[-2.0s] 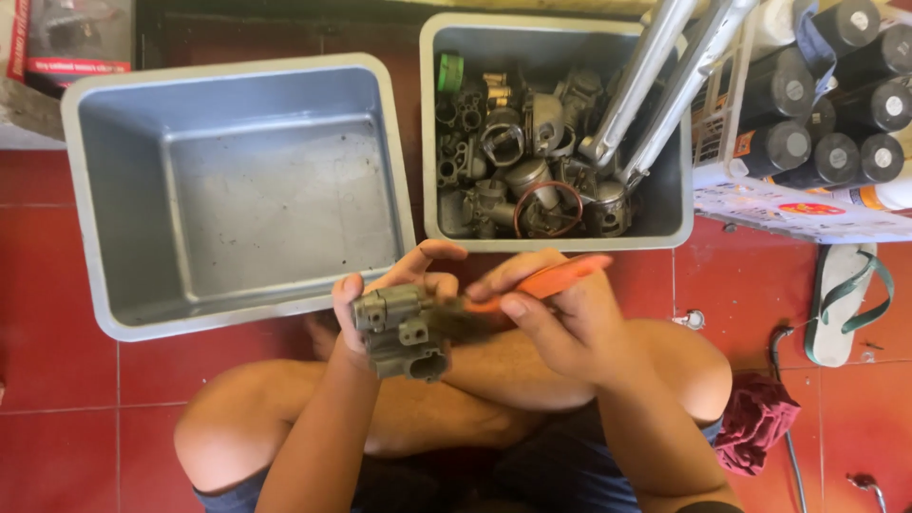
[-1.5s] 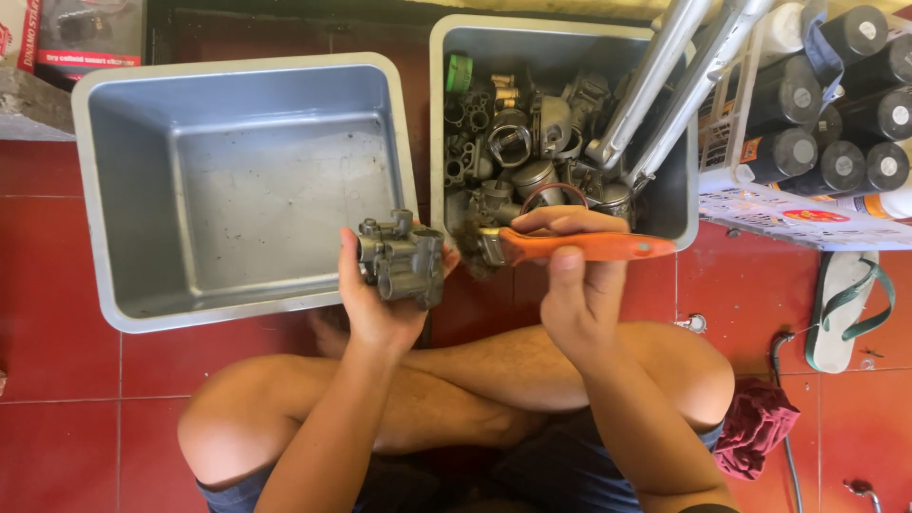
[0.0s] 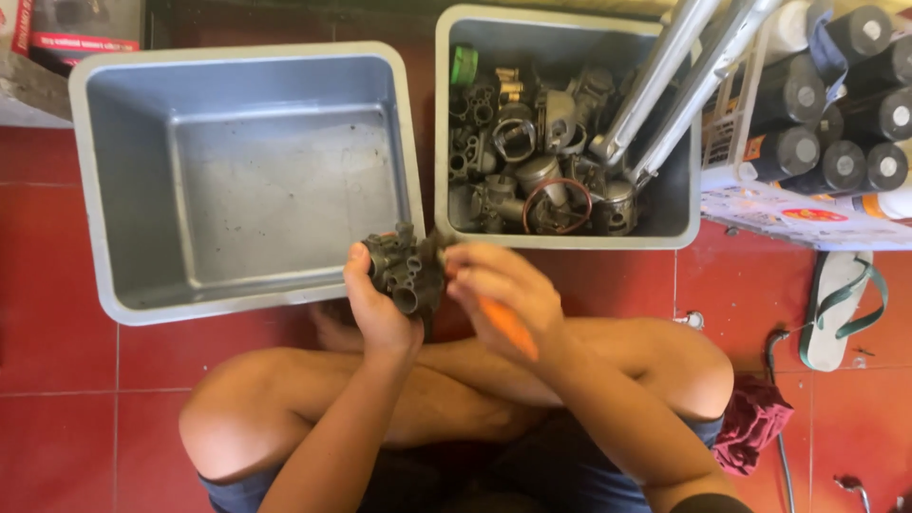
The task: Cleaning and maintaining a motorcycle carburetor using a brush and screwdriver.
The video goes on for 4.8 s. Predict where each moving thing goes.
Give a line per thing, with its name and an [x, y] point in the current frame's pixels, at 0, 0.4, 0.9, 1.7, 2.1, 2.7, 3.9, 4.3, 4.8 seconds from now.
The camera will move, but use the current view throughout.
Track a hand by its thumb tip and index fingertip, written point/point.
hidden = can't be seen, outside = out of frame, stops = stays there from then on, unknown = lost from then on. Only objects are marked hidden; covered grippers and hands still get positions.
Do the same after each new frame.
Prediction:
grey metal carburetor body: [403, 271] [409, 271] [412, 270] [417, 269] [422, 265] [420, 266] [419, 269] [416, 278] [428, 292]
orange-handled brush: [492, 311] [491, 342] [499, 309] [497, 294] [469, 326] [502, 306] [537, 277] [519, 318] [497, 401]
left hand: [357, 244]/[382, 246] [370, 240]/[380, 238] [386, 246]/[384, 238] [409, 248]/[391, 239] [408, 249]/[391, 238] [369, 231]/[413, 234] [364, 222]/[406, 219] [347, 234]/[418, 229] [411, 240]/[442, 232]
right hand: [443, 286]/[452, 282] [444, 331]/[449, 317] [462, 304]/[467, 294] [468, 290]/[468, 273] [454, 317]/[444, 304] [464, 304]/[463, 292] [488, 286]/[496, 272] [466, 313]/[469, 298] [462, 387]/[457, 368]

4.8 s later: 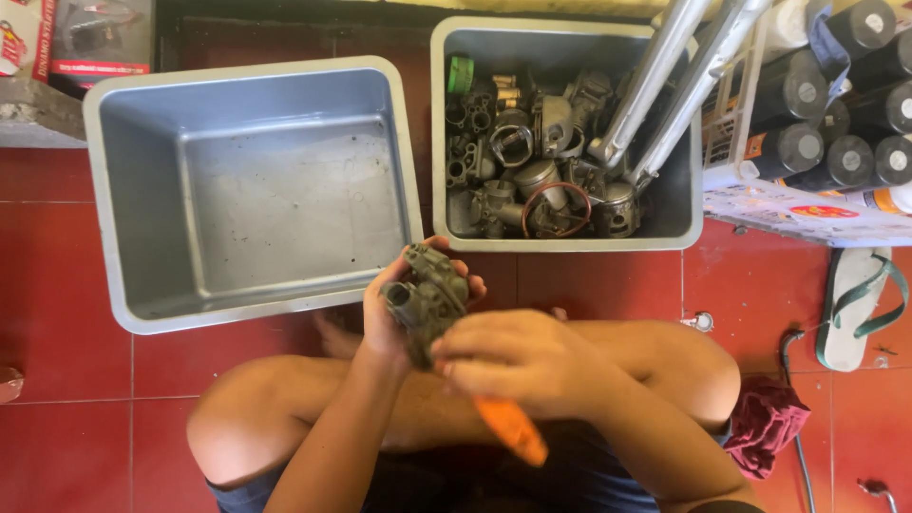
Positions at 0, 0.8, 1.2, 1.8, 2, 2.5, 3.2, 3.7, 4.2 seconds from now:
orange-handled brush: [492, 406] [561, 271] [512, 291] [524, 293] [521, 333] [523, 337] [516, 296] [538, 254] [532, 263]
left hand: [409, 248]/[439, 240] [364, 240]/[451, 235] [375, 245]/[445, 242] [397, 260]/[446, 245] [414, 264]/[469, 250] [411, 262]/[463, 251] [401, 268]/[444, 242] [405, 273]/[443, 243] [411, 282]/[449, 248]
right hand: [456, 392]/[451, 373] [515, 274]/[530, 257] [478, 291]/[490, 283] [483, 297]/[491, 284] [468, 334]/[475, 330] [475, 349]/[480, 337] [488, 300]/[493, 289] [501, 265]/[508, 255] [494, 287]/[498, 270]

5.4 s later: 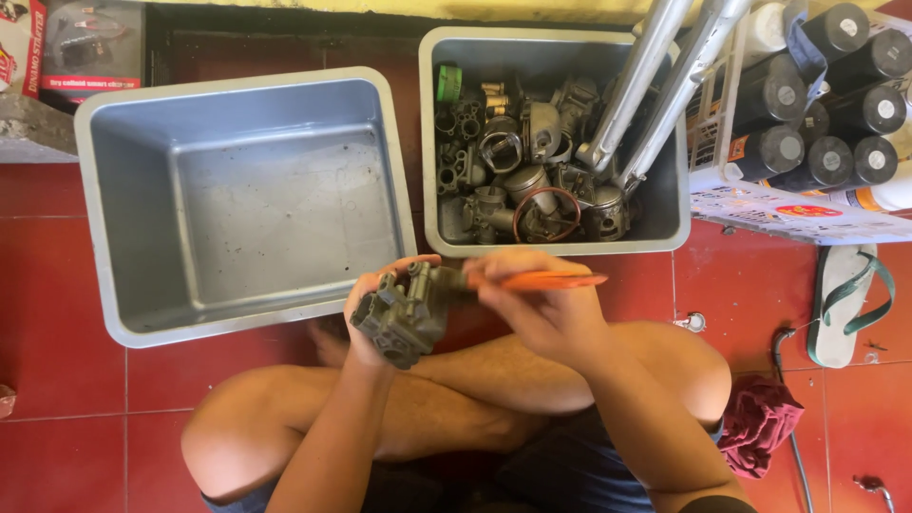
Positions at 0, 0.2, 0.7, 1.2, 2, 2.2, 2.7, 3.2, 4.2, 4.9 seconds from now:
grey metal carburetor body: [402, 313] [402, 314] [404, 302] [413, 279] [426, 293] [426, 293] [421, 289] [413, 287] [408, 282] [413, 276]
orange-handled brush: [520, 282] [501, 283] [502, 288] [482, 247] [553, 275] [517, 306] [476, 362] [459, 361] [495, 248] [503, 265]
left hand: [392, 278]/[429, 259] [380, 270]/[386, 281] [384, 257]/[435, 248] [404, 251]/[398, 233] [378, 271]/[430, 259] [379, 269]/[428, 259] [361, 252]/[441, 253] [348, 255]/[422, 252] [347, 259]/[409, 223] [366, 243]/[421, 241]
right hand: [475, 292]/[484, 278] [471, 285]/[475, 277] [458, 315]/[467, 308] [488, 232]/[480, 244] [500, 279]/[512, 265] [480, 296]/[486, 288] [439, 343]/[437, 338] [430, 341]/[423, 332] [490, 243]/[481, 264] [482, 276]/[496, 279]

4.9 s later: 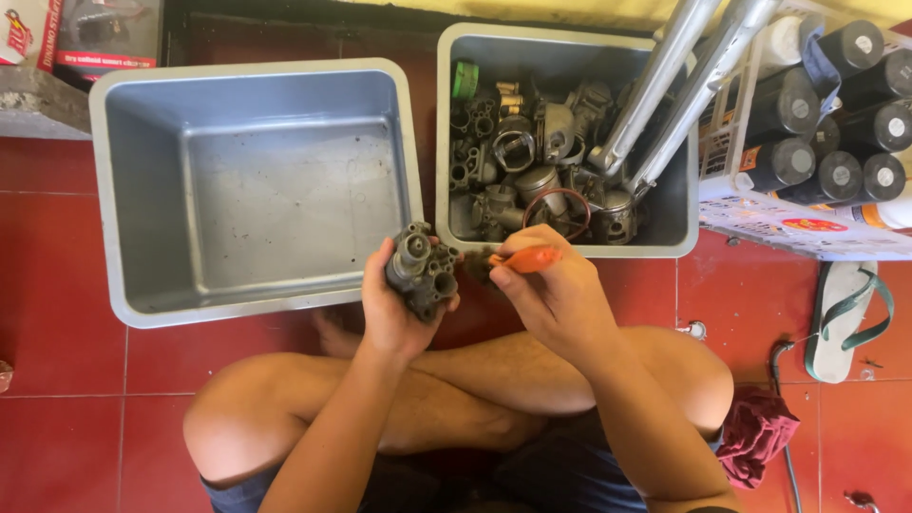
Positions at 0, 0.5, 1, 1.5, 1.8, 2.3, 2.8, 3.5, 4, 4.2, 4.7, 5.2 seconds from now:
grey metal carburetor body: [422, 271] [429, 277] [418, 283] [403, 283] [390, 286] [389, 290] [406, 289] [359, 278] [29, 227] [39, 185] [33, 147] [338, 74]
orange-handled brush: [516, 262] [489, 318] [526, 316] [498, 305] [478, 366] [515, 374] [517, 306] [532, 212] [296, 210] [284, 187] [235, 168] [284, 161]
left hand: [377, 235]/[431, 236] [389, 250]/[440, 241] [375, 254]/[443, 243] [375, 252]/[426, 245] [359, 258]/[415, 252] [352, 259]/[417, 254] [361, 268]/[420, 252] [342, 248]/[394, 235] [183, 192]/[229, 186] [170, 193]/[197, 202] [192, 209]/[197, 204] [226, 195]/[236, 184]
right hand: [494, 273]/[508, 276] [461, 323]/[468, 311] [481, 328]/[485, 310] [469, 301]/[468, 284] [443, 365]/[444, 355] [474, 384]/[470, 368] [479, 304]/[476, 296] [510, 217]/[507, 203] [259, 179]/[265, 191] [240, 166]/[271, 165] [194, 169]/[233, 151] [270, 168]/[277, 154]

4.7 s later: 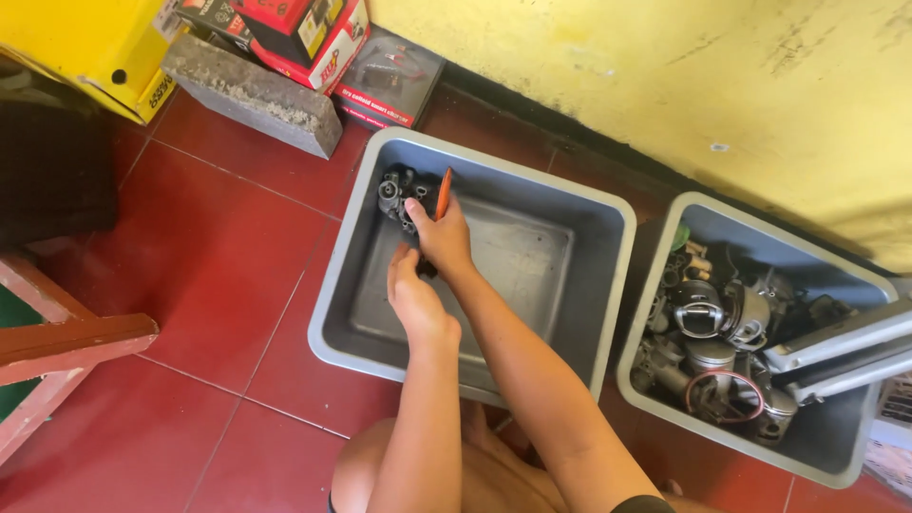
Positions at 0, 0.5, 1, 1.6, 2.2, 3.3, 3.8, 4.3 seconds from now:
grey metal carburetor body: [406, 197] [473, 217] stops
orange-handled brush: [439, 214] [478, 223] [641, 279] [641, 317] [614, 414] stops
grey metal carburetor body: [661, 306] [661, 306] [661, 306] [661, 306] [661, 306] [658, 302] [660, 305] [723, 320]
left hand: [413, 248]/[404, 236] [442, 245]/[443, 233] [656, 289]/[651, 299] [673, 276]/[669, 277] [611, 284]/[617, 279] [644, 271]/[661, 269] [666, 272]/[675, 268] [688, 299]/[681, 280]
right hand: [405, 201]/[431, 191] [461, 222]/[466, 209] [645, 284]/[621, 287] [690, 297]/[686, 288] [665, 293]/[658, 279] [625, 322]/[657, 268] [630, 321]/[664, 267] [677, 338]/[715, 287]

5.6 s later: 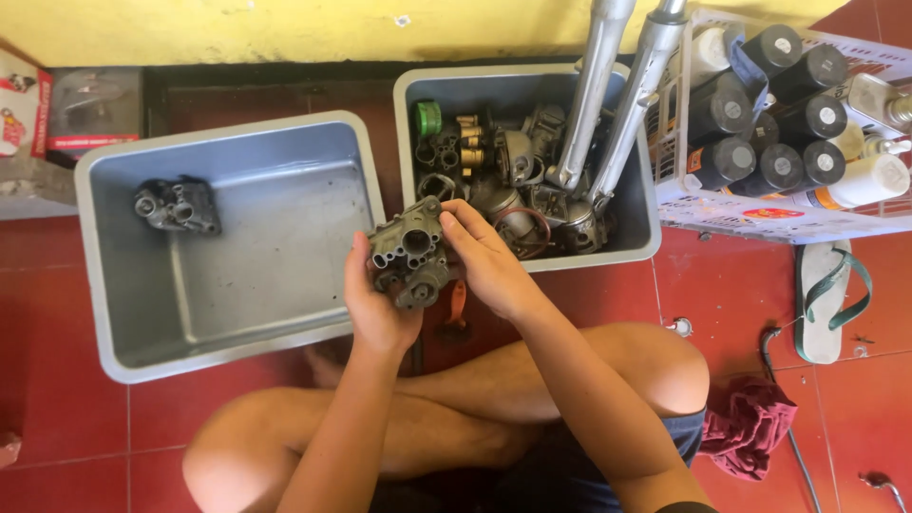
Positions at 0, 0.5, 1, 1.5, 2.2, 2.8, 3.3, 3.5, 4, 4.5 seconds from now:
grey metal carburetor body: [412, 255] [382, 272] [402, 291] [365, 263] [359, 237] [355, 191] stops
black-handled screwdriver: [418, 352] [418, 352] hidden hidden [478, 290] [511, 193] [522, 194] [521, 200] [523, 206] [522, 210]
left hand: [351, 233]/[390, 223] [330, 241]/[366, 232] [360, 260]/[384, 258] [310, 240]/[344, 239] [294, 206]/[341, 204] [299, 157]/[343, 164] stops
right hand: [450, 214]/[428, 218] [434, 244]/[415, 233] [447, 246]/[431, 253] [414, 294]/[414, 262] [479, 275]/[438, 274] [479, 189]/[459, 182] [494, 177]/[495, 172] [492, 182]/[491, 181] [492, 190]/[491, 191] [489, 194]/[489, 194]

